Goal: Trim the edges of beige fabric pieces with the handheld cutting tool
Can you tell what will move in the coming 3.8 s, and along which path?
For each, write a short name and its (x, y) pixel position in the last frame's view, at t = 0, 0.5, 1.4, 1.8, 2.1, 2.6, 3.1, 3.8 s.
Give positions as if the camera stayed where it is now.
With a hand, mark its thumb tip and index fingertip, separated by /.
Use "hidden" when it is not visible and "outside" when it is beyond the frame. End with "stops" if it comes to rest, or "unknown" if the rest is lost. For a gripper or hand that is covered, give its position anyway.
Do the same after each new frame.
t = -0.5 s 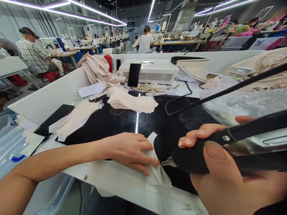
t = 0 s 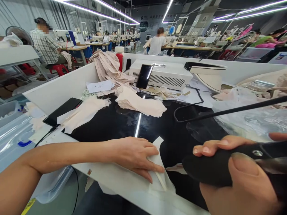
black handheld cutting tool: (248, 160) (237, 156) (259, 145) (269, 146) (278, 149) (271, 146) (266, 138) (262, 134)
beige fabric piece: (148, 182) (149, 185) (147, 187) (144, 178) (142, 174) stops
left hand: (154, 183)/(160, 170) (156, 184)/(161, 170) (156, 195)/(161, 171) (151, 150)/(158, 154) (143, 144)/(152, 154) (139, 146)/(150, 158) (139, 147)/(150, 158) (140, 148)/(153, 159)

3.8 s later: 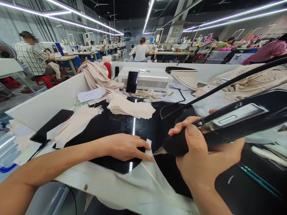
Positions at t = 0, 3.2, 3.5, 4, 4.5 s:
black handheld cutting tool: (226, 124) (239, 108) stops
beige fabric piece: (141, 181) (136, 164) (134, 94) (128, 105) (127, 104)
left hand: (136, 152)/(150, 161) (126, 120)/(112, 118) (121, 90)/(116, 92) (113, 107)/(117, 107) (108, 105)/(117, 103)

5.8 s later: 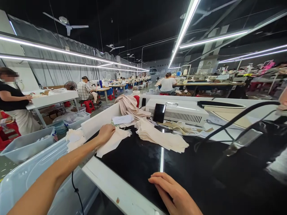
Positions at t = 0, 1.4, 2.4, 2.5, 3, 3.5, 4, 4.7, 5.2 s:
black handheld cutting tool: (247, 146) (247, 146) (247, 146) (247, 146) (271, 159) (271, 159) (277, 161) (275, 160) (270, 160)
beige fabric piece: (113, 140) (164, 187) (192, 214) outside outside outside outside outside outside
left hand: (119, 132)/(116, 130) (183, 182)/(159, 179) outside outside outside outside outside outside outside

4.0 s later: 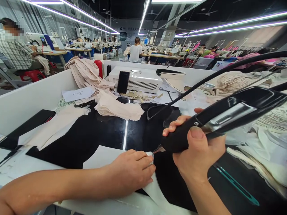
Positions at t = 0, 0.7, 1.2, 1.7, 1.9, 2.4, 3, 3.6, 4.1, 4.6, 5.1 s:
black handheld cutting tool: (220, 119) (220, 118) (212, 118) (194, 125) (210, 121) (217, 118) (229, 120) (230, 127) hidden hidden hidden
beige fabric piece: (128, 170) (127, 171) (126, 169) (129, 168) (127, 169) (125, 169) (125, 169) (120, 169) (108, 152) (113, 150) (113, 150)
left hand: (153, 177)/(151, 168) (152, 176)/(149, 167) (152, 176)/(149, 164) (153, 175)/(150, 161) (154, 176)/(149, 162) (152, 176)/(150, 162) (150, 174)/(149, 162) (150, 172)/(149, 161) (134, 151)/(137, 146) (158, 191)/(158, 179) (156, 191)/(154, 177)
right hand: (183, 118)/(190, 115) (181, 122)/(191, 116) (179, 121)/(191, 115) (177, 119)/(191, 113) (187, 117)/(199, 112) (179, 120)/(189, 115) (183, 120)/(190, 115) (174, 121)/(179, 122) (167, 123)/(193, 123) (207, 144)/(227, 144) (202, 143)/(225, 150)

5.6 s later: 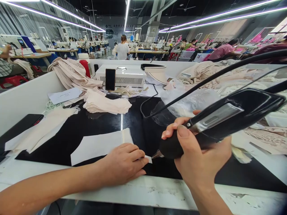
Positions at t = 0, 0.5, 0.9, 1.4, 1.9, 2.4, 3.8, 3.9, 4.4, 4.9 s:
black handheld cutting tool: (219, 122) (224, 131) (225, 132) (229, 134) (221, 140) (215, 130) (213, 135) (213, 135) (218, 141) (224, 133)
beige fabric piece: (106, 145) (107, 145) (107, 144) (109, 145) (111, 146) (112, 149) (113, 147) (113, 147) (111, 146) (110, 146)
left hand: (146, 172)/(146, 160) (147, 171)/(147, 160) (147, 171)/(147, 160) (145, 169)/(143, 163) (146, 168)/(140, 165) (151, 174)/(145, 170) (150, 169)/(141, 168) (151, 170)/(143, 168) (147, 168)/(139, 168) (144, 165)/(144, 162)
right hand: (169, 118)/(192, 118) (175, 125)/(198, 121) (175, 125)/(198, 121) (176, 127)/(200, 124) (177, 130)/(209, 122) (170, 121)/(201, 113) (176, 124)/(200, 115) (173, 124)/(198, 116) (184, 125)/(211, 118) (176, 125)/(199, 119)

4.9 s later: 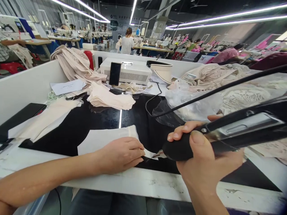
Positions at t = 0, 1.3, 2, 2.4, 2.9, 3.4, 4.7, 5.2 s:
black handheld cutting tool: (231, 133) (200, 113) (201, 113) (198, 114) (201, 113) (200, 112) (198, 115) (198, 118)
beige fabric piece: (111, 139) (121, 154) (123, 153) (123, 153) (123, 153) (122, 153) stops
left hand: (144, 159)/(143, 156) (140, 148)/(146, 139) (143, 149)/(145, 140) (142, 150)/(144, 140) (143, 150)/(145, 141) (140, 149)/(145, 139) stops
right hand: (184, 123)/(206, 119) (172, 106)/(180, 110) (174, 106)/(182, 110) (173, 108)/(178, 110) (172, 107)/(179, 109) (171, 106)/(182, 110) (168, 110)/(177, 109) (168, 113)/(174, 111)

